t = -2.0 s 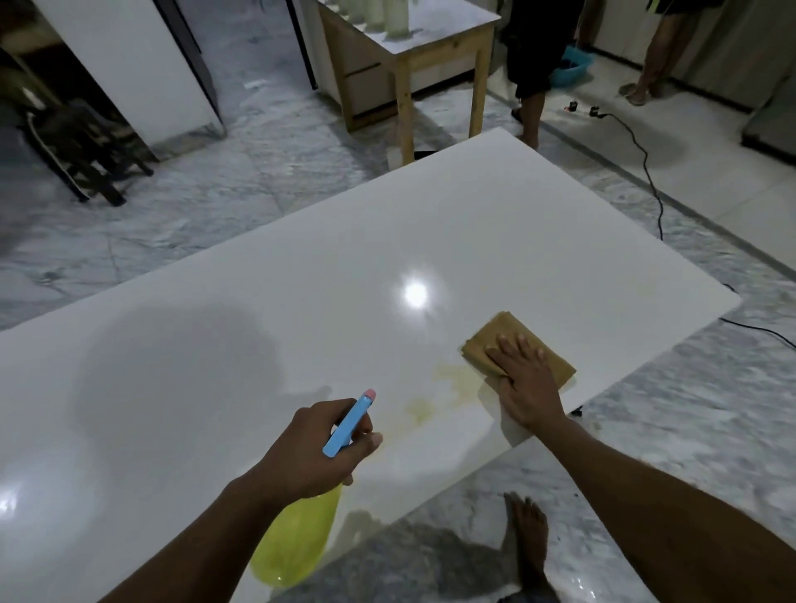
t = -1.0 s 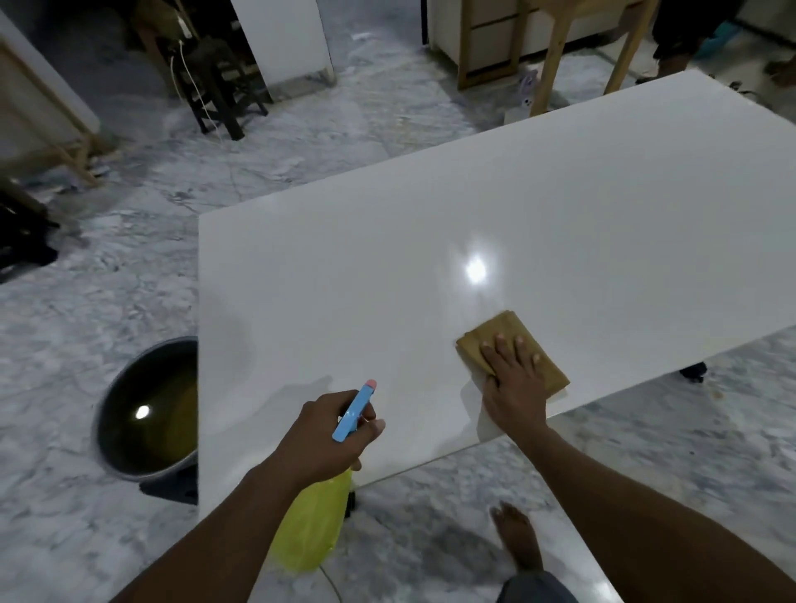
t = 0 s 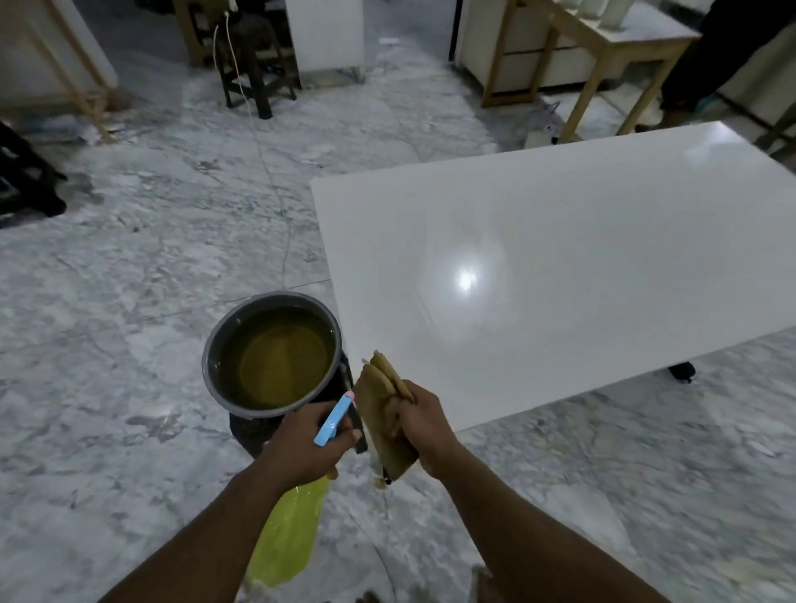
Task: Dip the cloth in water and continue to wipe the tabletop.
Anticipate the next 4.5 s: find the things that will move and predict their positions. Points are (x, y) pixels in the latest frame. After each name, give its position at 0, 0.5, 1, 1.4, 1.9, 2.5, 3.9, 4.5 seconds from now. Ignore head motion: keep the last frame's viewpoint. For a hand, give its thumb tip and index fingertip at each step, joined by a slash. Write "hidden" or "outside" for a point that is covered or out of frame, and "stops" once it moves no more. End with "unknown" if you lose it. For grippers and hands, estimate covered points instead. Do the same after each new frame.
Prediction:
yellow spray bottle with blue trigger: (300, 496) (568, 396) outside outside outside outside (618, 319) (490, 370)
folded brown cloth: (386, 415) (712, 350) outside outside outside outside (730, 340) (618, 373)
left hand: (355, 432)/(347, 435) (627, 362)/(610, 364) outside outside outside outside (662, 311)/(654, 309) (543, 354)/(534, 353)
right hand: (398, 406)/(379, 395) (728, 345)/(713, 343) outside outside outside outside (732, 336)/(742, 351) (617, 371)/(631, 386)

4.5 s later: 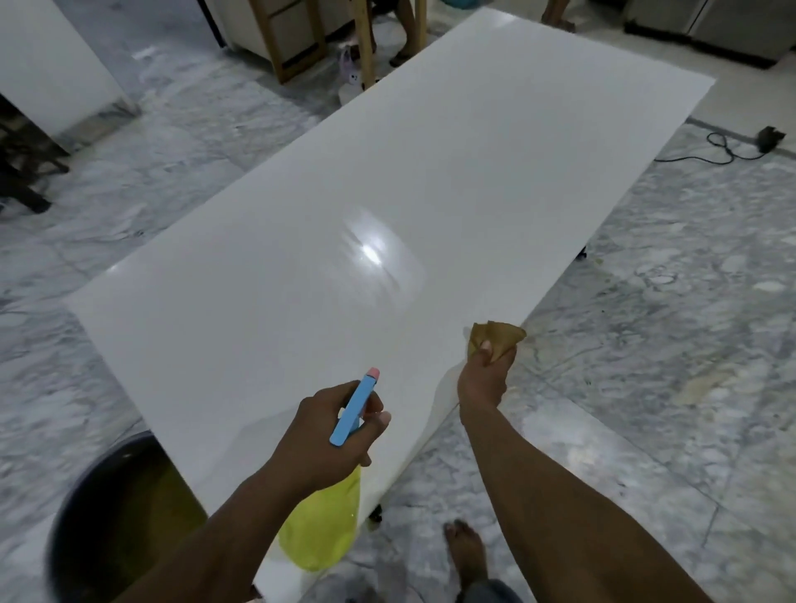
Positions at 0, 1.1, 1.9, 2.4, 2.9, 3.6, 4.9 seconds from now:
yellow spray bottle with blue trigger: (330, 481) outside outside outside outside outside (149, 495)
folded brown cloth: (495, 341) outside (465, 560) (129, 514) outside (332, 379) (413, 450)
left hand: (385, 413)/(375, 418) outside outside outside outside (68, 532)/(66, 524) (235, 463)/(232, 450)
right hand: (491, 343)/(513, 343) outside (460, 524)/(462, 513) (150, 509)/(129, 513) outside (341, 408)/(336, 397) (403, 461)/(414, 441)

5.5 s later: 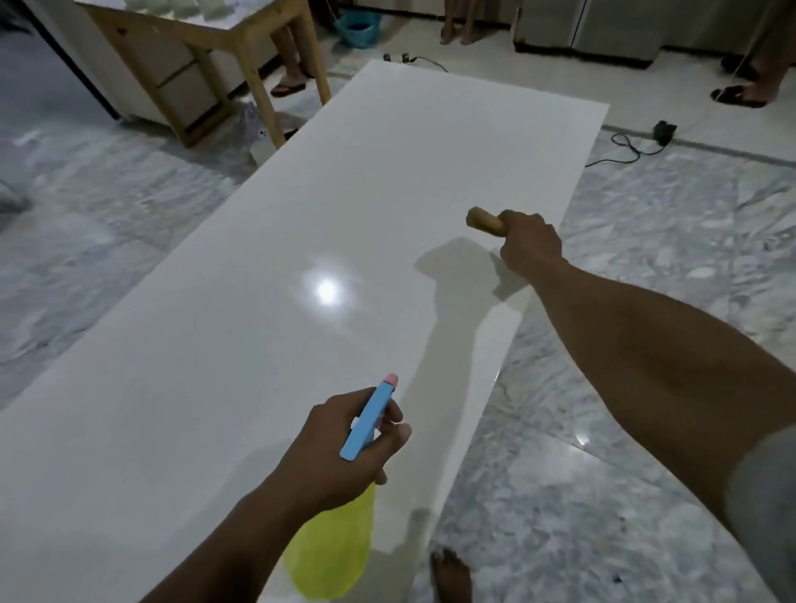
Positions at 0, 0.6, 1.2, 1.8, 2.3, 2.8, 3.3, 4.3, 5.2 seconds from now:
yellow spray bottle with blue trigger: (340, 497) (284, 562) outside outside outside outside outside outside (17, 386)
folded brown cloth: (490, 224) (418, 380) outside outside outside outside outside outside outside
left hand: (405, 426)/(395, 426) (346, 473)/(334, 477) outside outside outside outside outside outside outside/(37, 417)
right hand: (518, 240)/(505, 233) (409, 400)/(405, 362) outside outside outside outside outside outside outside

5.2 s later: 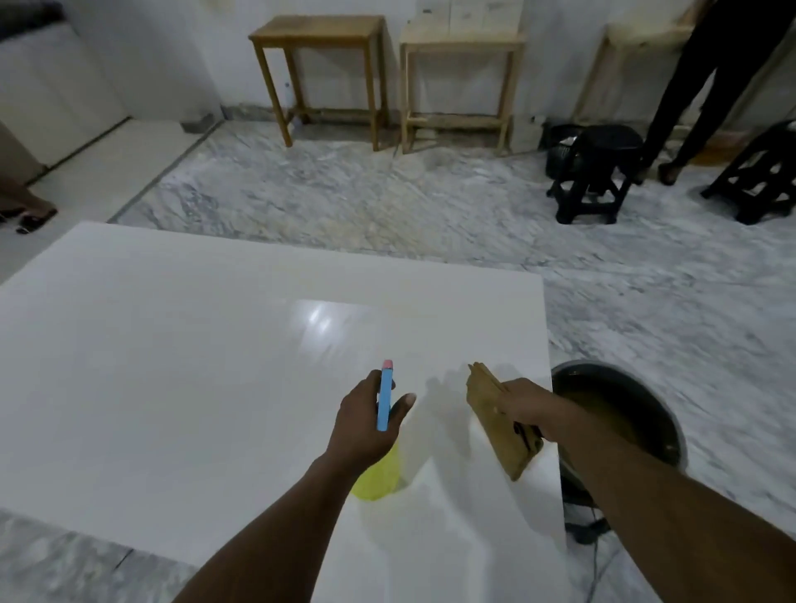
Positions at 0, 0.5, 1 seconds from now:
yellow spray bottle with blue trigger: (379, 444) (362, 448) (358, 455)
folded brown cloth: (502, 420) (452, 482) (454, 485)
left hand: (412, 393)/(393, 388) (396, 415)/(381, 402) (386, 425)/(377, 405)
right hand: (497, 404)/(495, 407) (420, 484)/(434, 475) (424, 507)/(444, 468)

